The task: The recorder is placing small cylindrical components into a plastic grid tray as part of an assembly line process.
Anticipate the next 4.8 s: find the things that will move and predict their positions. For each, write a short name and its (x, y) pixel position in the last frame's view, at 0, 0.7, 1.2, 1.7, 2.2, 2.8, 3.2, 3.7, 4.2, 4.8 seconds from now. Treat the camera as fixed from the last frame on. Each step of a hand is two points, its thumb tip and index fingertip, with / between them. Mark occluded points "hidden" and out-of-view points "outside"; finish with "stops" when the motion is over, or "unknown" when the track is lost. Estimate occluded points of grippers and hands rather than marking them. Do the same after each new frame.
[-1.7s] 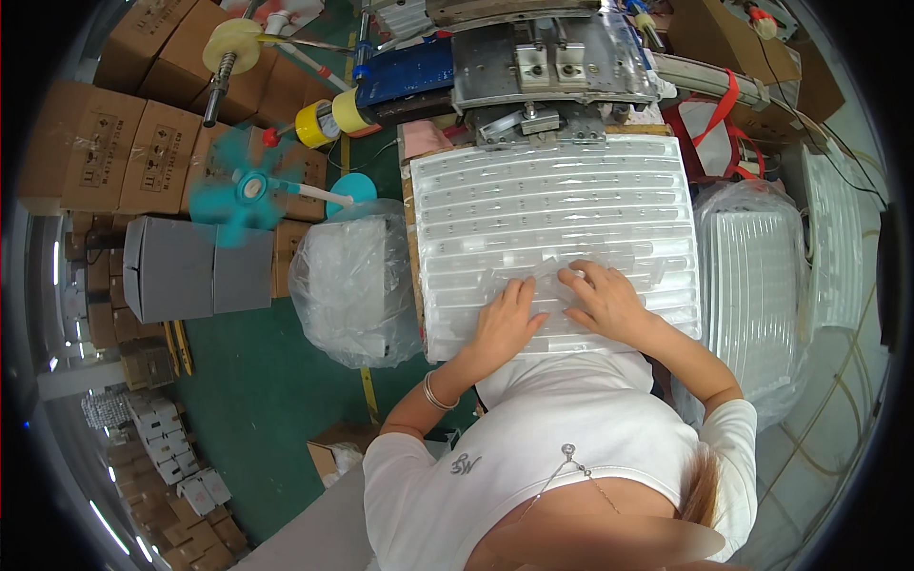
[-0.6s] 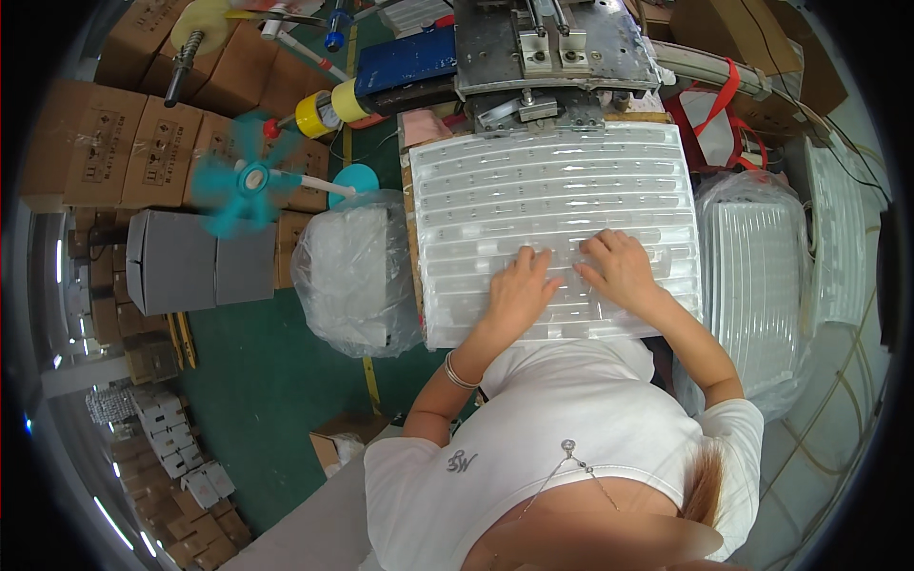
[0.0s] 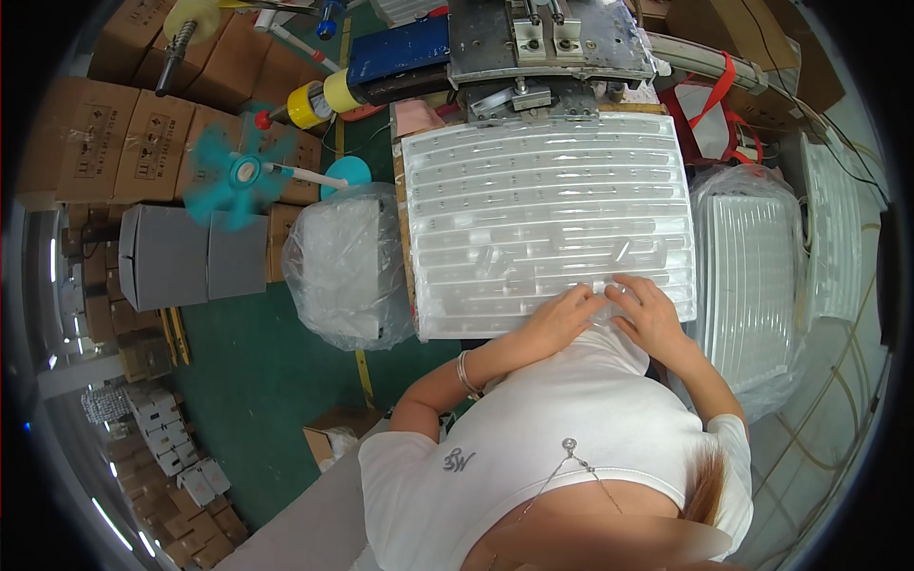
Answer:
left hand: (591, 326)/(603, 303) (492, 269)/(483, 250) (561, 306)/(563, 288) (534, 288)/(531, 266) (538, 296)/(536, 277) (583, 309)/(586, 289) (598, 278)/(596, 258) (611, 290)/(614, 272) (577, 326)/(586, 313) (553, 320)/(556, 304)
right hand: (618, 322)/(611, 294) (628, 336)/(628, 320) (620, 296)/(614, 281) (557, 250)/(543, 239) (674, 291)/(679, 285) (683, 277)/(693, 271) (703, 286)/(706, 279) (667, 336)/(673, 324) (615, 342)/(620, 327) (646, 328)/(648, 319)

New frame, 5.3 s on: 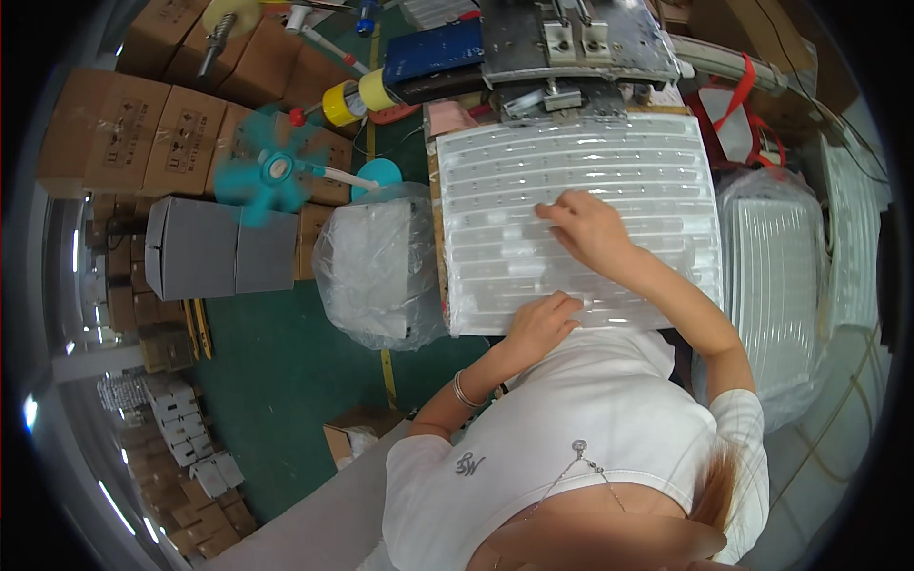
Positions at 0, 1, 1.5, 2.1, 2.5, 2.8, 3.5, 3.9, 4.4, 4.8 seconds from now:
small translucent tube: hidden (531, 46) (503, 229) hidden hidden hidden hidden hidden hidden hidden
small translucent tube: (548, 213) (580, 6) outside outside outside outside outside (493, 67) (511, 220) hidden
small translucent tube: hidden hidden hidden (578, 184) (598, 172) (626, 177) (655, 72) outside (563, 5) (553, 5)
small translucent tube: hidden hidden hidden hidden hidden hidden hidden hidden (555, 177) (581, 153)
left hand: (573, 323)/(575, 307) (547, 58)/(530, 41) (507, 233)/(503, 217) (510, 237)/(508, 215) (540, 232)/(549, 214) (522, 226)/(524, 209) (579, 81)/(572, 52) (505, 79)/(492, 67) (511, 237)/(523, 220) (464, 181)/(470, 159)
right hand: (558, 231)/(542, 215) (590, 23)/(585, 4) (564, 122)/(551, 104) (573, 196)/(568, 176) (593, 176)/(593, 170) (614, 179)/(614, 173) (660, 89)/(657, 67) (568, 11)/outside (573, 188)/(555, 175) (580, 166)/(576, 147)

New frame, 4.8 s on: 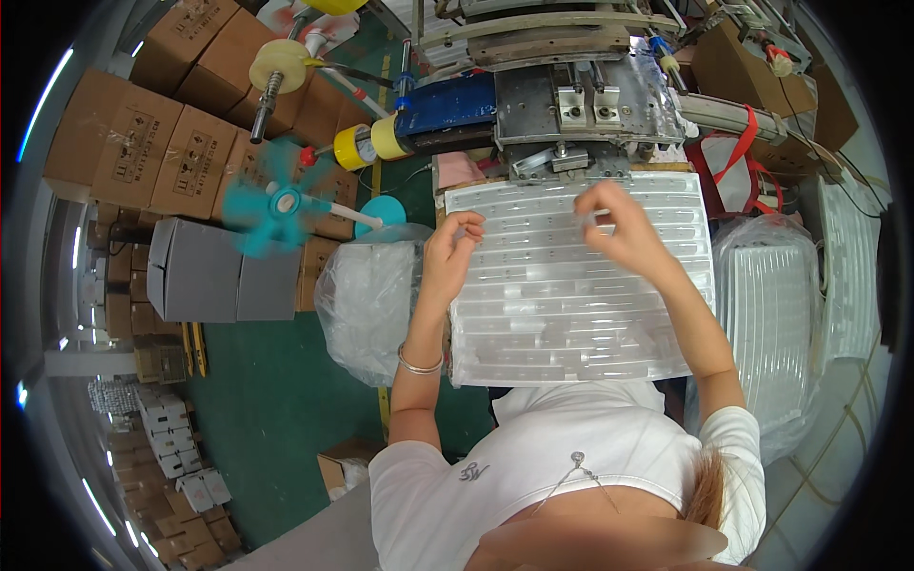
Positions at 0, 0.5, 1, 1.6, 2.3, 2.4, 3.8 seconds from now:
small translucent tube: (570, 65) (558, 65) (547, 65) (546, 224) (569, 261) (569, 261) hidden
small translucent tube: (587, 220) (616, 188) (611, 97) (582, 58) hidden hidden (437, 287)
small translucent tube: hidden hidden hidden hidden (629, 217) (637, 215) (580, 61)
left hand: (473, 240)/(480, 218) (512, 226)/(521, 202) (562, 96)/(553, 75) (552, 238)/(548, 218) (566, 286)/(578, 271) (565, 286)/(576, 270) (432, 285)/(435, 281)
right hand: (585, 231)/(582, 212) (614, 197)/(609, 177) (609, 111)/(615, 91) (607, 143)/(604, 119) (627, 228)/(627, 211) (632, 226)/(631, 210) (615, 106)/(625, 77)

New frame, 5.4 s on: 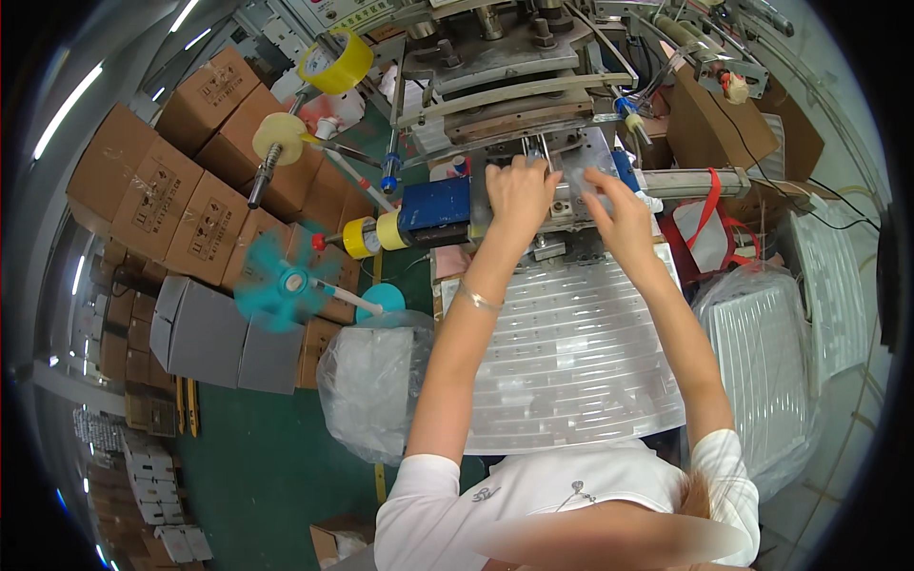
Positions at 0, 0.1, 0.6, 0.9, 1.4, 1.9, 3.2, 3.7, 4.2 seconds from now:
small translucent tube: (536, 157) (543, 198) (572, 304) hidden hidden hidden hidden hidden hidden
small translucent tube: (587, 184) (558, 158) (555, 153) hidden hidden hidden (545, 295) (549, 309) (524, 269)
small translucent tube: hidden hidden hidden (588, 338) (648, 278) (654, 258) (553, 158) hidden hidden
small translucent tube: hidden hidden hidden hidden hidden hidden hidden (618, 332) (624, 275)
left hand: (549, 180)/(540, 162) (552, 211)/(542, 194) (575, 320)/(571, 304) (566, 351)/(571, 339) (599, 348)/(605, 335) (551, 296)/(547, 276) (559, 299)/(548, 285) (560, 314)/(550, 302) (521, 275)/(524, 257)
right hand: (587, 196)/(589, 177) (568, 180)/(568, 162) (601, 228)/(600, 206) (600, 350)/(590, 342) (642, 288)/(647, 274) (651, 268)/(650, 247) (620, 323)/(611, 313) (623, 338)/(617, 326) (620, 283)/(618, 271)

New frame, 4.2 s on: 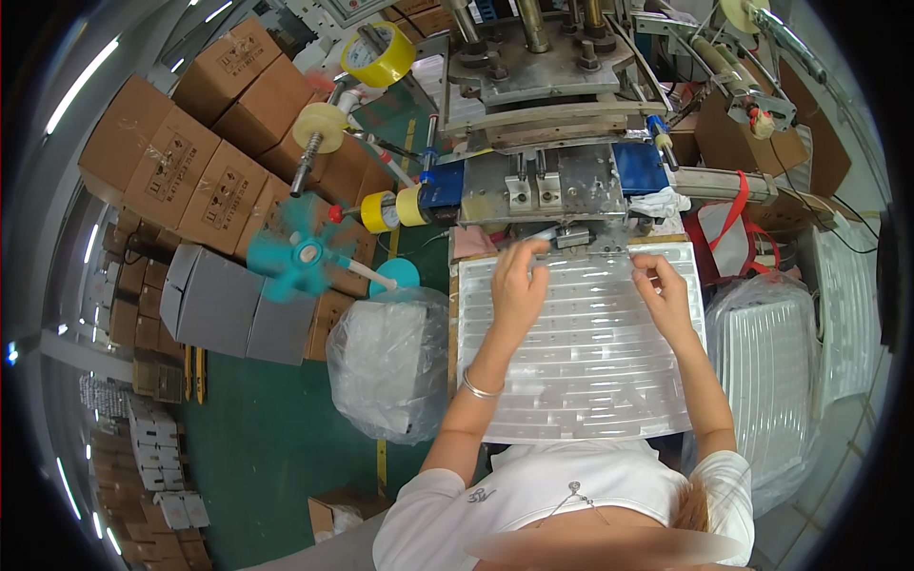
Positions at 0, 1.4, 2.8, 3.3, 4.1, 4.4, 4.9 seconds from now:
small translucent tube: (641, 271) (577, 150) (568, 154) (438, 333) (459, 313) hidden hidden
small translucent tube: hidden (641, 327) (600, 166) (588, 143) hidden hidden (538, 147)
small translucent tube: hidden hidden hidden hidden (664, 329) (684, 283) (717, 271)
left hand: (538, 264)/(542, 246) (625, 347)/(624, 331) (563, 175)/(550, 161) (439, 324)/(439, 329) (474, 322)/(464, 312) (644, 343)/(646, 321) (665, 341)/(676, 332)
right hand: (637, 279)/(636, 267) (650, 336)/(640, 328) (600, 179)/(603, 159) (587, 153)/(588, 138) (673, 338)/(664, 332) (685, 294)/(684, 279) (716, 279)/(720, 262)

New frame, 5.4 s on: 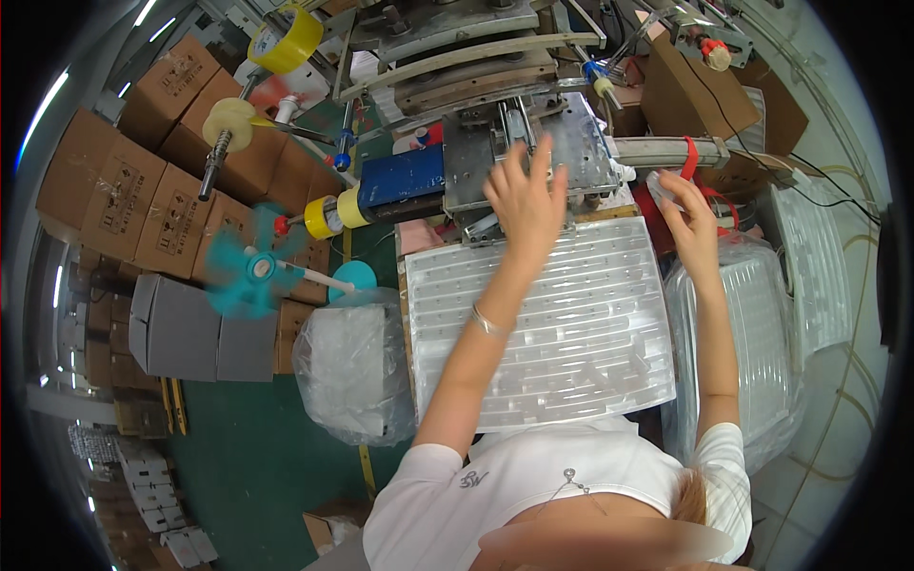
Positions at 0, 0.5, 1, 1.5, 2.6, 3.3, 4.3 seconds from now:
small translucent tube: (516, 126) (503, 228) (554, 269) (571, 281) hidden hidden hidden
small translucent tube: (658, 190) (512, 121) (515, 121) hidden (504, 126) (564, 267) (622, 298)
small translucent tube: hidden hidden hidden (642, 294) (579, 157) (519, 121) hidden
left hand: (565, 177)/(550, 147) (517, 231)/(507, 223) (565, 276)/(554, 257) (576, 289)/(575, 272) (536, 153)/(513, 133) (577, 278)/(568, 257) (624, 306)/(621, 290)
right hand: (664, 201)/(662, 178) (504, 144)/(508, 127) (620, 234)/(612, 219) (651, 308)/(646, 302) (577, 168)/(579, 149) (605, 188)/(607, 168) (641, 314)/(634, 302)

